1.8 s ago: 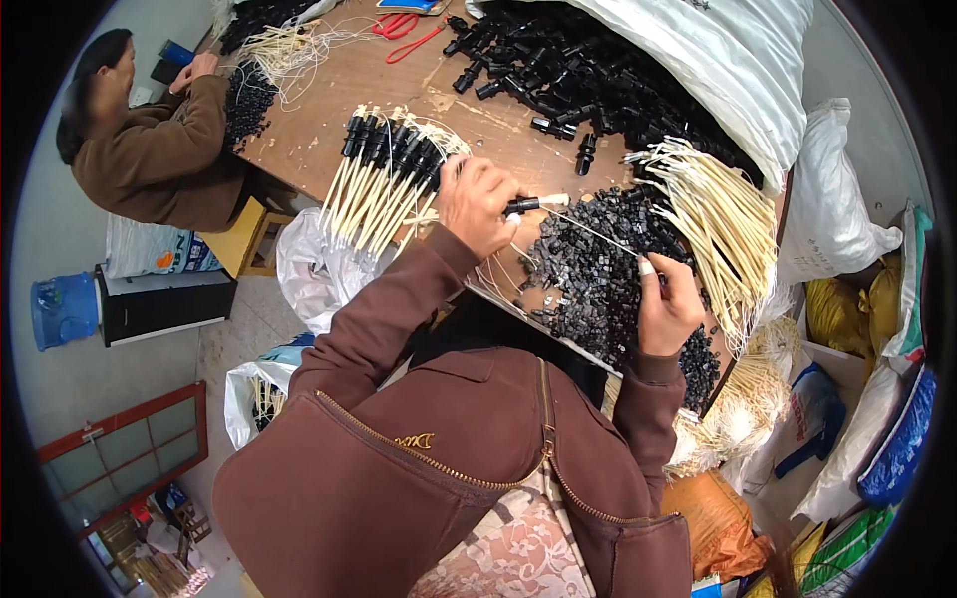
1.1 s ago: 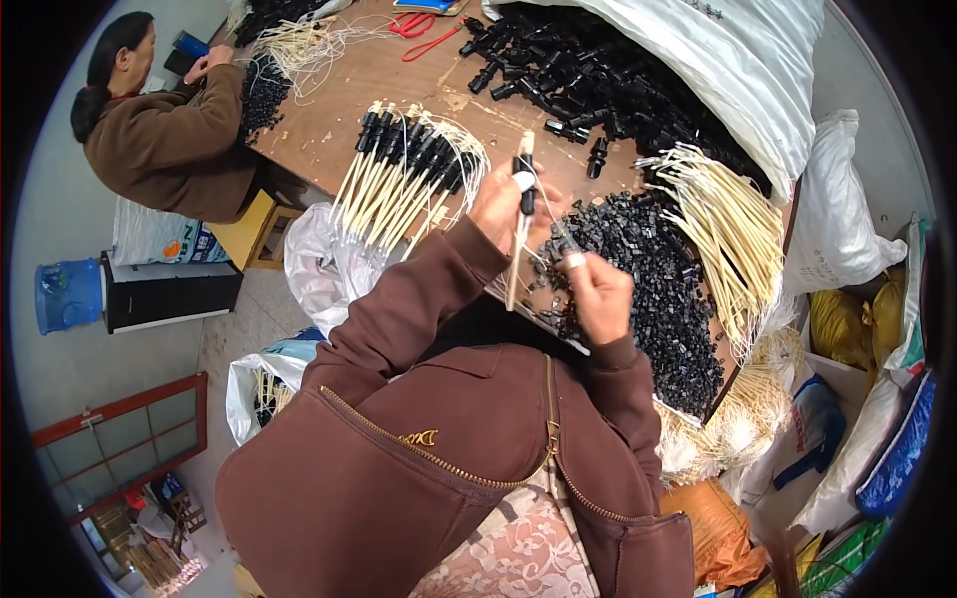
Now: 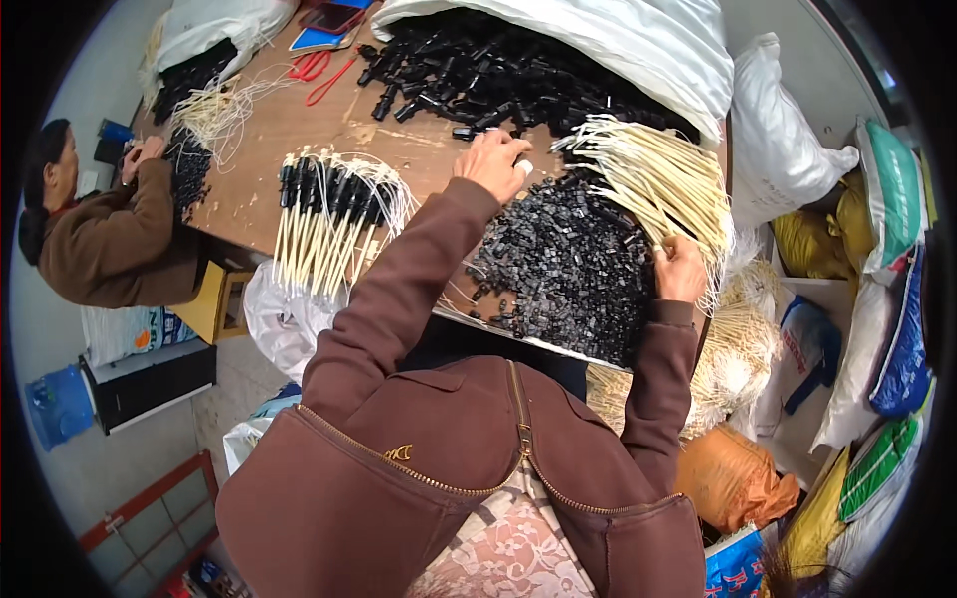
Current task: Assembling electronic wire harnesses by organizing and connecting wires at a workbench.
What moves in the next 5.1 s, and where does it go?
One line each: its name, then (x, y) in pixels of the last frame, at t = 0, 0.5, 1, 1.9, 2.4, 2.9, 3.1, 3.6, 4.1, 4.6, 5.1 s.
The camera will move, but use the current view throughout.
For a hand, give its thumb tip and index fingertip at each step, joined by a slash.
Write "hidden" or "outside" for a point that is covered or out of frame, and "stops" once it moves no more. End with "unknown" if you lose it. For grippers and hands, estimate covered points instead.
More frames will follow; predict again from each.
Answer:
cream stick with white wire: (643, 221) (587, 216) (544, 240) (473, 261) (455, 258) (462, 265) (454, 270) (477, 288) (478, 284) (492, 278) (484, 264)
black plastic sleeve fitting: (511, 154) (510, 156) (486, 204) (501, 252) (505, 264) (502, 267) (508, 275) (520, 291) (517, 289) (528, 281) hidden
small black plastic clip: hidden hidden hidden hidden hidden hidden hidden hidden hidden (488, 203) (505, 229)
left hand: (512, 174)/(524, 154) (507, 171)/(509, 159) (486, 212)/(510, 195) (486, 259)/(506, 240) (490, 269)/(517, 253) (495, 272)/(515, 261) (493, 273)/(509, 269) (414, 257)/(430, 241) (448, 232)/(455, 218) (480, 208)/(489, 193) (539, 276)/(561, 272)
right hand: (664, 250)/(667, 244) (621, 256)/(621, 246) (578, 276)/(574, 269) (529, 281)/(527, 268) (532, 281)/(526, 263) (533, 282)/(526, 266) (527, 286)/(521, 270) (536, 291)/(528, 286) (534, 287)/(526, 286) (544, 279)/(535, 275) (539, 270)/(534, 268)

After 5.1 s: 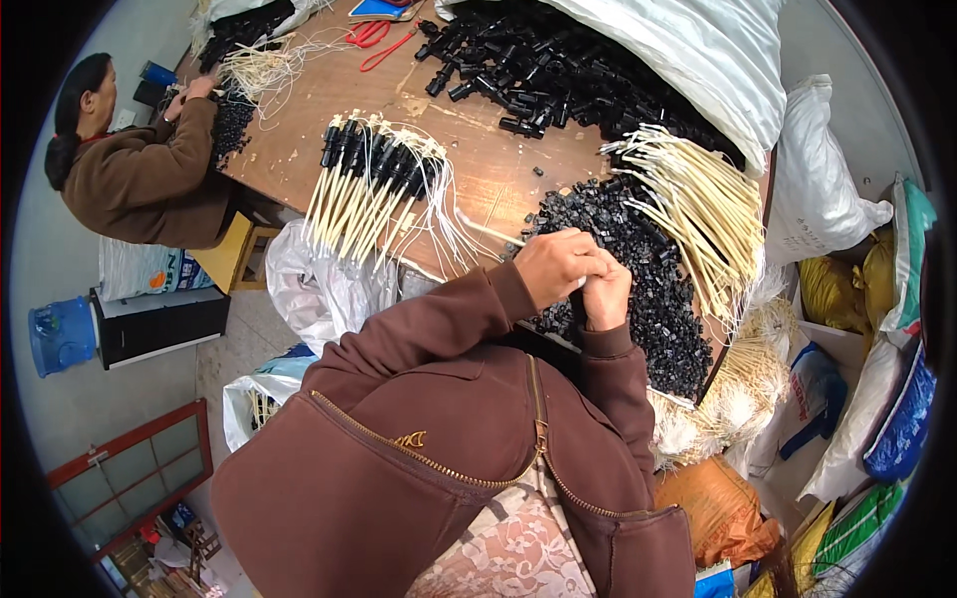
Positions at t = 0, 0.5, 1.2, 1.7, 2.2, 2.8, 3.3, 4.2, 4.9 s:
cream stick with white wire: (523, 245) (513, 234) (494, 237) (492, 240) (412, 214) (419, 217) (426, 220) stops
black plastic sleeve fitting: hidden hidden (557, 252) (493, 213) (432, 179) (436, 186) stops
small black plastic clip: (550, 213) (569, 247) hidden hidden hidden hidden hidden hidden hidden
cream stick with white wire: hidden hidden hidden hidden hidden (671, 236) (587, 214) (508, 230) (499, 234)
black plastic sleeve fitting: (522, 129) (522, 129) (522, 129) (522, 129) (522, 129) (514, 134) (524, 183) (545, 208) (549, 242)
left hand: (581, 262)/(604, 261) (557, 250)/(566, 247) (545, 257)/(568, 241) (533, 259)/(553, 251) (441, 194)/(437, 168) (513, 154)/(516, 144) (507, 188)/(527, 176) (544, 241)/(559, 218) (524, 247)/(553, 233)
right hand: (579, 258)/(574, 255) (576, 260)/(577, 250) (592, 283)/(583, 256) (565, 278)/(564, 257) (526, 294)/(527, 273) (683, 270)/(689, 266) (612, 255)/(614, 240) (578, 266)/(588, 264) (575, 265)/(572, 256)

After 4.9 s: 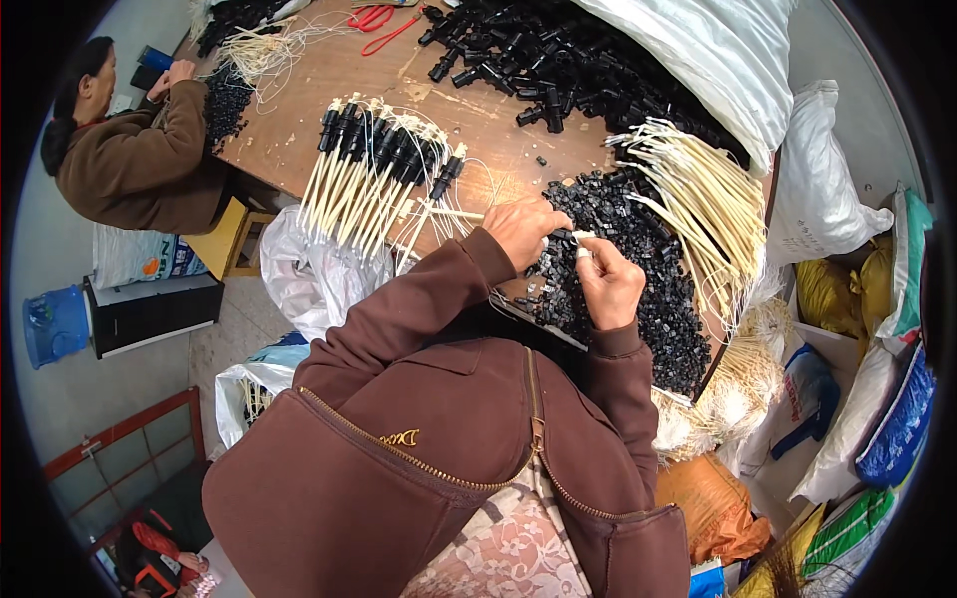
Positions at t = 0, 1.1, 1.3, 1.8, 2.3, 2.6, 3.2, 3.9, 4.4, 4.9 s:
cream stick with white wire: (505, 221) (500, 217) (500, 231) (522, 251) (524, 222) (522, 227) (535, 227) (421, 208) hidden hidden
black plastic sleeve fitting: (558, 232) (556, 237) (553, 249) (560, 256) (570, 254) (576, 253) (589, 250) (467, 203) hidden hidden
small black plastic clip: hidden hidden hidden (563, 212) (577, 232) (585, 245) hidden hidden hidden hidden
left hand: (531, 236)/(562, 223) (541, 237)/(561, 232) (539, 249)/(563, 242) (542, 206)/(563, 194) (577, 231)/(603, 222) (575, 251)/(592, 241) (574, 242)/(598, 226) (440, 207)/(446, 197) (437, 131)/(449, 104) (540, 133)/(555, 125)
right hand: (585, 256)/(582, 247) (582, 257)/(578, 243) (571, 259)/(564, 245) (574, 259)/(569, 251) (592, 248)/(586, 244) (588, 257)/(584, 247) (616, 260)/(615, 235) (508, 249)/(511, 228) (526, 243)/(527, 227) (711, 242)/(718, 236)

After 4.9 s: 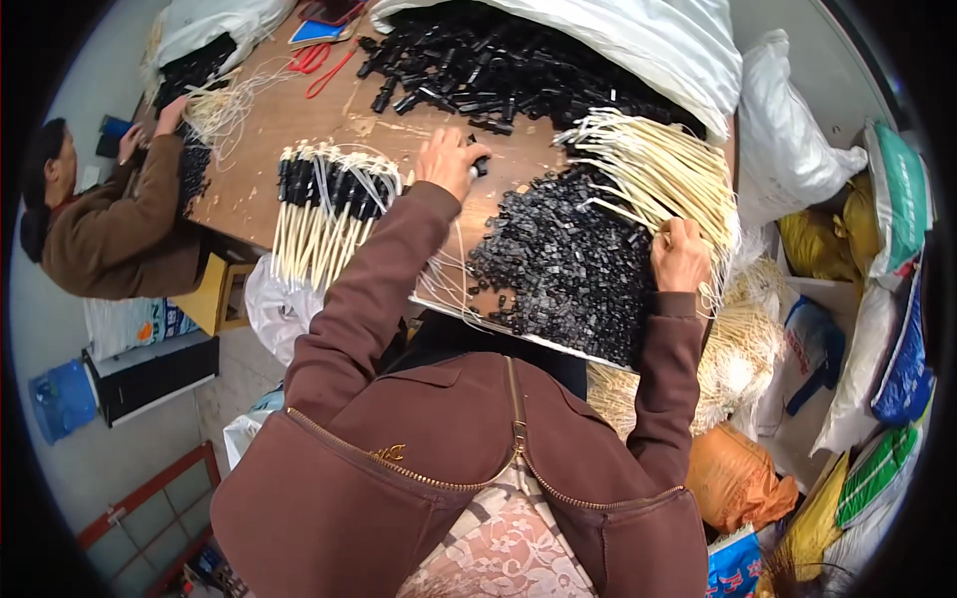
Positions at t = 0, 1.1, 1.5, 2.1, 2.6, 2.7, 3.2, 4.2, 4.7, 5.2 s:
cream stick with white wire: (636, 218) (546, 257) (463, 247) (470, 258) (439, 257) (438, 259) (438, 259) (474, 286) (457, 276) (439, 286)
black plastic sleeve fitting: (477, 158) (493, 239) (494, 227) (494, 246) (496, 261) (495, 261) (501, 269) (511, 284) hidden hidden
small black plastic clip: hidden hidden hidden hidden hidden hidden hidden (467, 210) (526, 264) hidden
left hand: (469, 162)/(482, 150) (487, 237)/(503, 236) (489, 251)/(494, 238) (481, 265)/(498, 250) (478, 265)/(500, 252) (478, 268)/(500, 254) (489, 271)/(501, 261) (461, 217)/(475, 204) (513, 267)/(526, 260) (494, 289)/(515, 283)
right hand: (663, 233)/(669, 226) (579, 272)/(574, 253) (517, 289)/(520, 284) (516, 285)/(516, 277) (519, 279)/(515, 266) (516, 282)/(511, 265) (519, 279)/(512, 263) (527, 278)/(517, 277) (528, 270)/(521, 270) (511, 284)/(506, 279)

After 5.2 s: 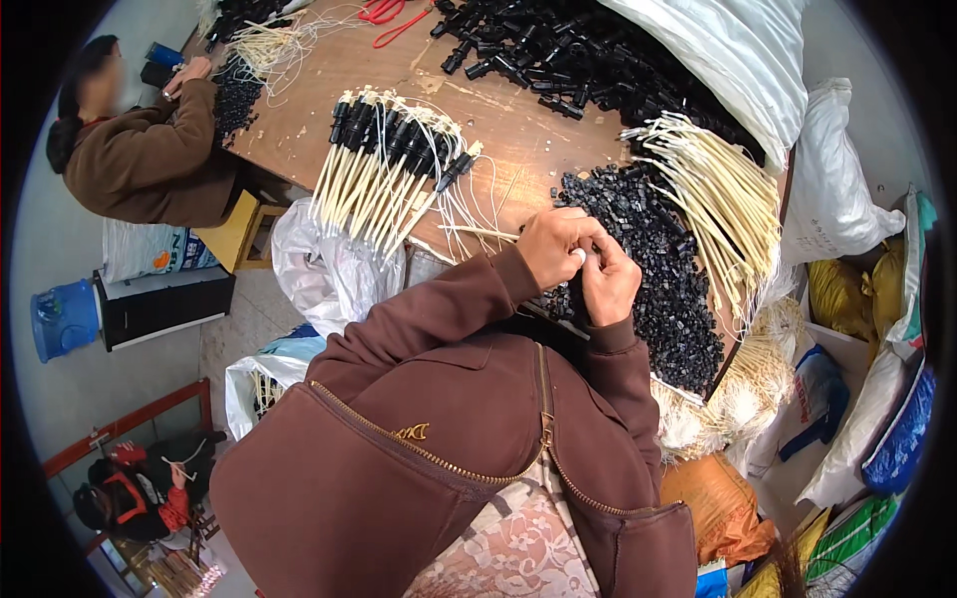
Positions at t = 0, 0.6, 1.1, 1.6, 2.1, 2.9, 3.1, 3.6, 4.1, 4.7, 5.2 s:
cream stick with white wire: (516, 239) (504, 232) (450, 335) (406, 483) (381, 492) (357, 506) (359, 509) (346, 505) (431, 421) (562, 275) (551, 263)
black plastic sleeve fitting: hidden hidden hidden (452, 493) (425, 499) (397, 517) (399, 519) (368, 506) (611, 360) (608, 287) (600, 278)
cream stick with white wire: hidden hidden (139, 436) (139, 436) (177, 408) (172, 433) (178, 442) (282, 468) (759, 290) hidden hidden
left hand: (574, 254)/(599, 252) (571, 234)/(584, 220) (518, 364)/(532, 355) (351, 480)/(344, 477) (198, 461)/(191, 437) (203, 481)/(192, 468) (213, 493)/(200, 476) (295, 479)/(298, 465) (722, 271)/(742, 266) (546, 175)/(572, 164) (542, 178)/(557, 172)
right hand: (589, 254)/(584, 249) (579, 247)/(576, 242) (535, 378)/(525, 363) (474, 494)/(467, 494) (461, 509)/(457, 511) (405, 516)/(402, 518) (406, 519)/(403, 520) (381, 511)/(380, 506) (621, 367)/(615, 365) (628, 291)/(622, 289) (617, 279)/(611, 276)

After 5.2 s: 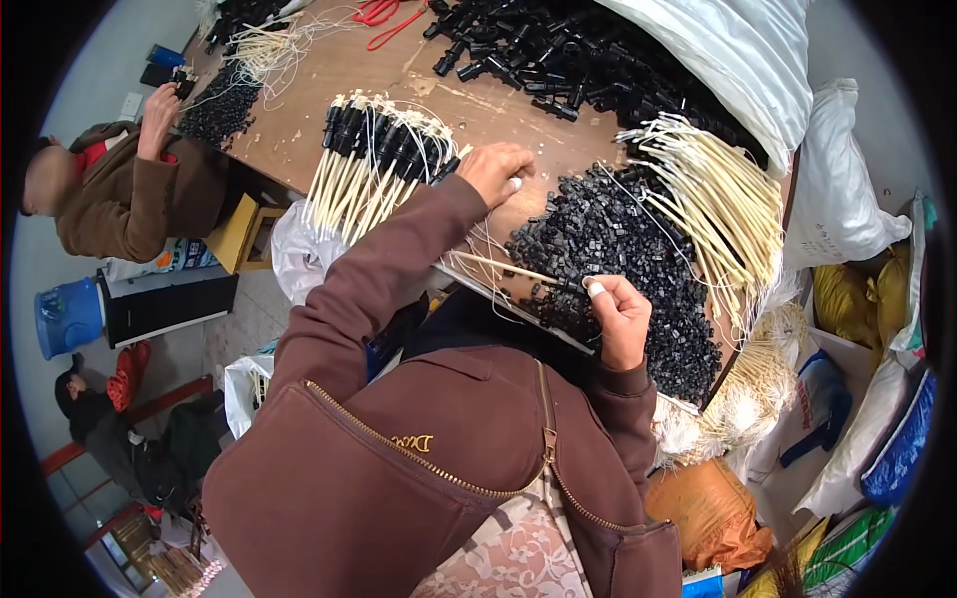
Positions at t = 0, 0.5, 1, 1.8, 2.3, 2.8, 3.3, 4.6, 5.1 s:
cream stick with white wire: (520, 272) (534, 269) (514, 248) (520, 237) (499, 241) (372, 195) hidden hidden hidden
black plastic sleeve fitting: (573, 287) (582, 285) (575, 274) (562, 255) (565, 266) (419, 182) hidden hidden hidden
small black plastic clip: hidden (551, 200) (579, 272) hidden hidden hidden hidden hidden hidden
cream stick with white wire: hidden hidden hidden hidden hidden hidden (692, 221) (540, 239) (530, 228)
black plastic sleeve fitting: (555, 109) (555, 109) (555, 109) (555, 109) (555, 109) (560, 110) (566, 111) (589, 242) (561, 206)
left hand: (516, 182)/(530, 175) (538, 211)/(554, 204) (562, 270)/(590, 266) (562, 254)/(576, 244) (543, 270)/(563, 259) (417, 188)/(417, 172) (561, 127)/(575, 109) (549, 241)/(585, 237) (548, 243)/(566, 229)
right hand: (591, 289)/(585, 285) (596, 286)/(590, 283) (579, 278)/(575, 275) (599, 284)/(602, 268) (583, 298)/(582, 283) (562, 277)/(569, 274) (716, 251)/(721, 248) (619, 277)/(617, 256) (569, 273)/(572, 257)

